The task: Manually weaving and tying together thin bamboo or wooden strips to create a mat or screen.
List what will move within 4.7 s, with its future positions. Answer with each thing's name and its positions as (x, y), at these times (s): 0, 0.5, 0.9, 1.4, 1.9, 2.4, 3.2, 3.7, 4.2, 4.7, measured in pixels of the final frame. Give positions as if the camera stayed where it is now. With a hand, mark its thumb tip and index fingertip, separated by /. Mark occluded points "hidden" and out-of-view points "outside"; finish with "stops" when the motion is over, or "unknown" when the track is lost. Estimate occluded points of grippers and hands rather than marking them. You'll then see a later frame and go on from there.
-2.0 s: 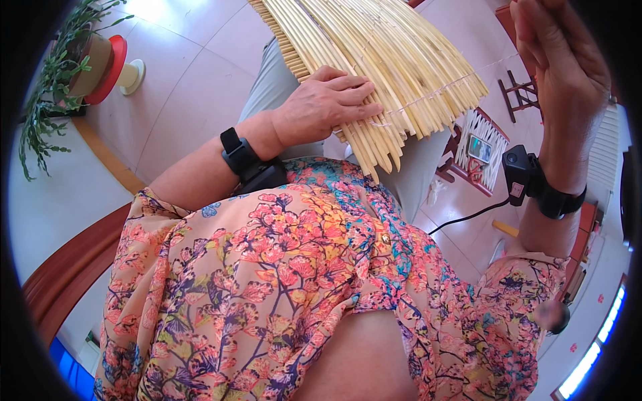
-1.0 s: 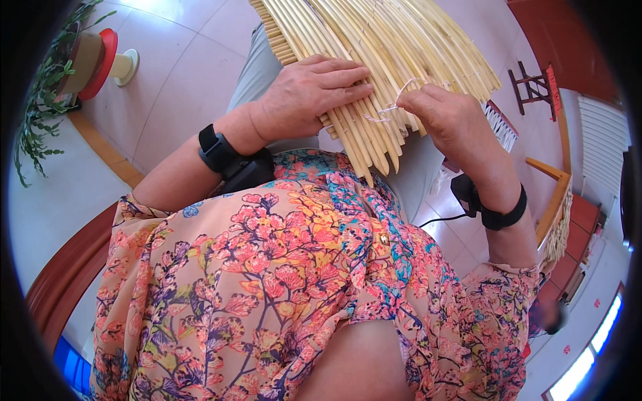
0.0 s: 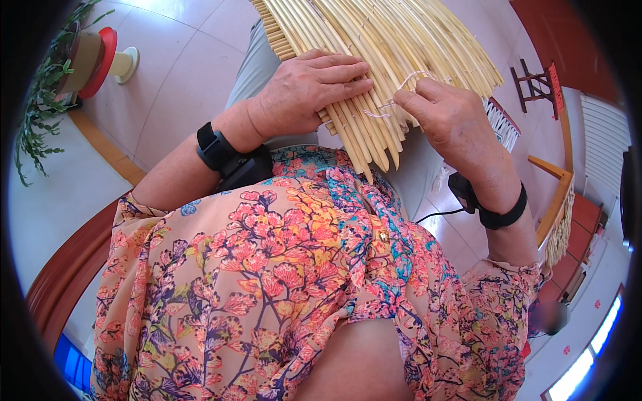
woven reed stalk mat: (379, 42) (384, 42) (368, 6) outside (444, 51) (430, 56) (435, 62) (437, 68) (430, 70) (434, 64)
needle with white thread: (391, 101) (390, 103) (401, 62) hidden hidden hidden hidden hidden hidden hidden
left hand: (330, 98)/(372, 80) (331, 97)/(376, 80) (336, 46)/(381, 43) unknown
right hand: (423, 109)/(404, 94) (413, 116)/(401, 97) (439, 61)/(420, 49) unknown

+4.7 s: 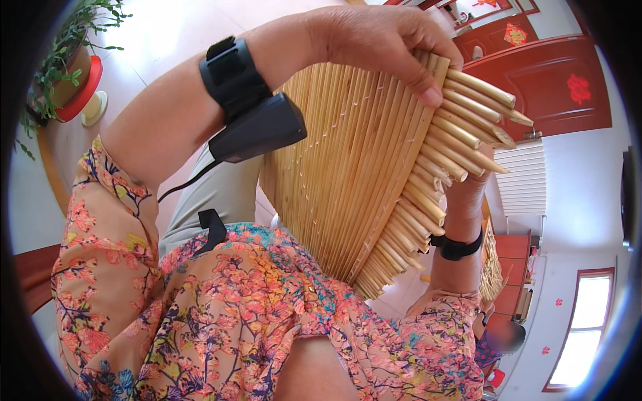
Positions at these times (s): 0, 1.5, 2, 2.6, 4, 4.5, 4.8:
woven reed stalk mat: (349, 165) (340, 175) (336, 179) (336, 181) (368, 104) (437, 61) (389, 60)
left hand: (434, 103)/(448, 101) (430, 116)/(450, 106) (430, 121)/(448, 112) (429, 114)/(457, 106) (422, 5)/outside unknown
right hand: (424, 151)/(439, 121) (419, 146)/(430, 121) (421, 150)/(436, 114) (416, 148)/(442, 112) (508, 167)/(522, 137) (440, 124)/(476, 87) (396, 115)/(431, 74)

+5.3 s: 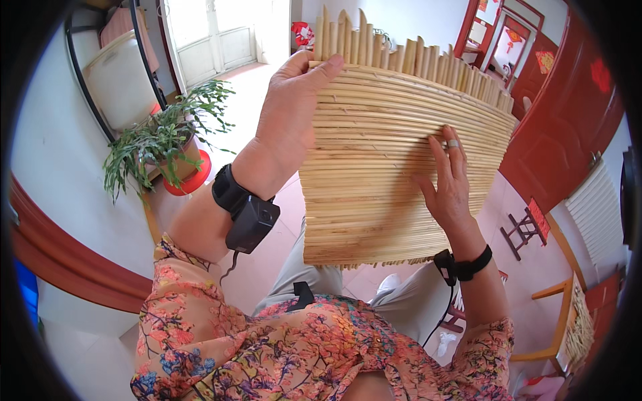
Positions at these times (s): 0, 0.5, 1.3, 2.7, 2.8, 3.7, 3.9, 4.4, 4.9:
woven reed stalk mat: (401, 155) (399, 157) (415, 147) (396, 223) (392, 222) (398, 227) (396, 233) stops
left hand: (336, 56)/(336, 57) (337, 60)/(335, 64) (370, 78)/(365, 70) (370, 185)/(368, 187) (370, 183)/(369, 185) (378, 200)/(378, 189) (376, 204)/(379, 193) (377, 203)/(377, 198) (372, 201)/(378, 189)
right hand: (419, 172)/(430, 133) (405, 174)/(422, 138) (424, 151)/(440, 119) (405, 228)/(414, 212) (400, 221)/(407, 204) (393, 219)/(391, 209) (391, 226)/(390, 217) (387, 229)/(386, 221) (403, 217)/(397, 204)

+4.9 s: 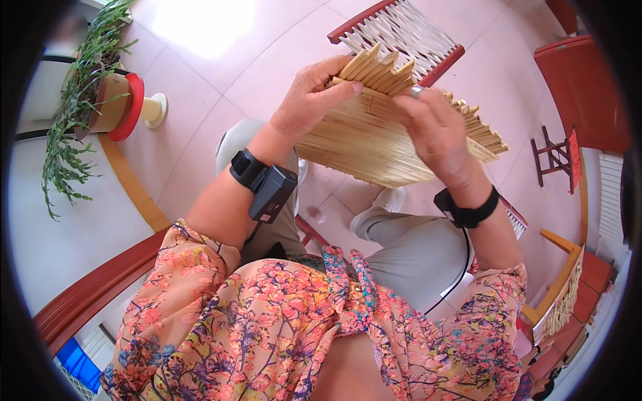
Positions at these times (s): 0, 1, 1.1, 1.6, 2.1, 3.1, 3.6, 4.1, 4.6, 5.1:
woven reed stalk mat: (386, 130) (380, 146) (379, 141) (376, 150) (377, 153) (375, 155) (376, 156) (378, 157) (375, 152) (372, 153)
left hand: (357, 85)/(368, 65) (362, 99)/(368, 75) (359, 93)/(363, 71) (359, 94)/(364, 78) (355, 95)/(363, 72) (361, 101)/(371, 79) (365, 103)/(373, 83) (367, 102)/(373, 81) (361, 100)/(373, 81) (365, 112)/(376, 93)
right hand: (405, 115)/(395, 97) (379, 135)/(372, 125) (382, 127)/(377, 117) (376, 135)/(372, 127) (375, 138)/(368, 127) (375, 141)/(373, 131) (380, 146)/(375, 136) (381, 142)/(377, 130) (381, 137)/(370, 123) (381, 146)/(375, 135)

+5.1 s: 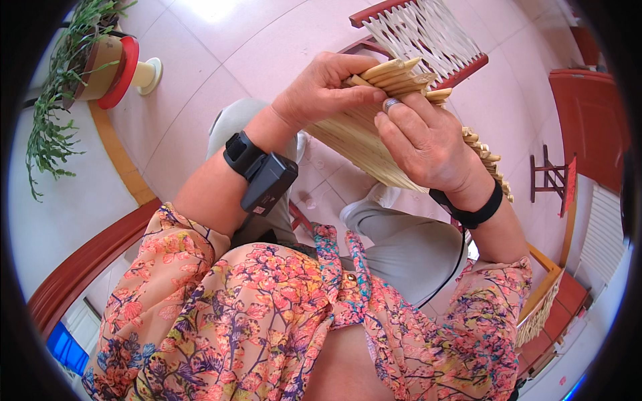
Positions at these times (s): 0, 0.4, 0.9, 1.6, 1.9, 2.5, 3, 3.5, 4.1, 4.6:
woven reed stalk mat: (381, 140) (383, 140) (501, 97) (440, 135) (466, 122) (472, 129) (466, 143) (458, 133) (457, 133) (460, 128)
left hand: (380, 97)/(392, 80) (378, 86)/(390, 67) unknown

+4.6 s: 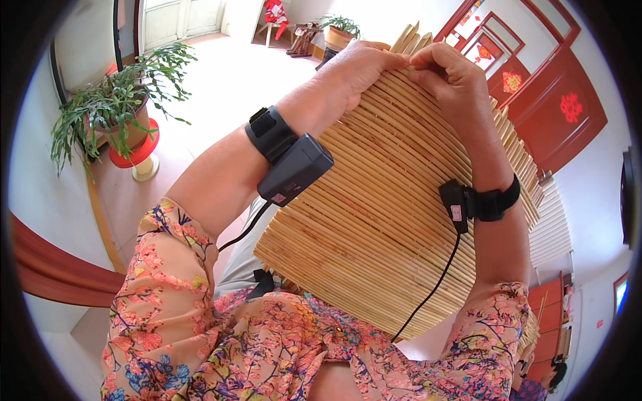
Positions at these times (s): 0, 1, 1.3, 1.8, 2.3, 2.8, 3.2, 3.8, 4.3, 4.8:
woven reed stalk mat: (391, 190) (387, 188) (388, 190) (387, 187) (383, 187) (384, 181) (388, 168) (376, 145) (402, 147) (403, 134)
needle with white thread: (409, 67) (406, 63) (408, 64) (411, 64) (407, 60) (428, 31) (499, 74) (469, 103) (359, 73) (345, 68)
left hand: (412, 56)/(410, 63) (412, 53)/(407, 61) (410, 51)/(405, 60) (418, 50)/(409, 60) (413, 52)/(408, 60) (397, 51)/(388, 61) (384, 27)/(379, 38) (357, 20)/(356, 23) (369, 29)/(359, 28) (367, 25)/(356, 33)
right hand: (416, 71)/(419, 59) (413, 61)/(421, 59) (414, 68)/(417, 56) (417, 65)/(421, 60) (416, 58)/(418, 56) (457, 8)/(458, 12) unknown

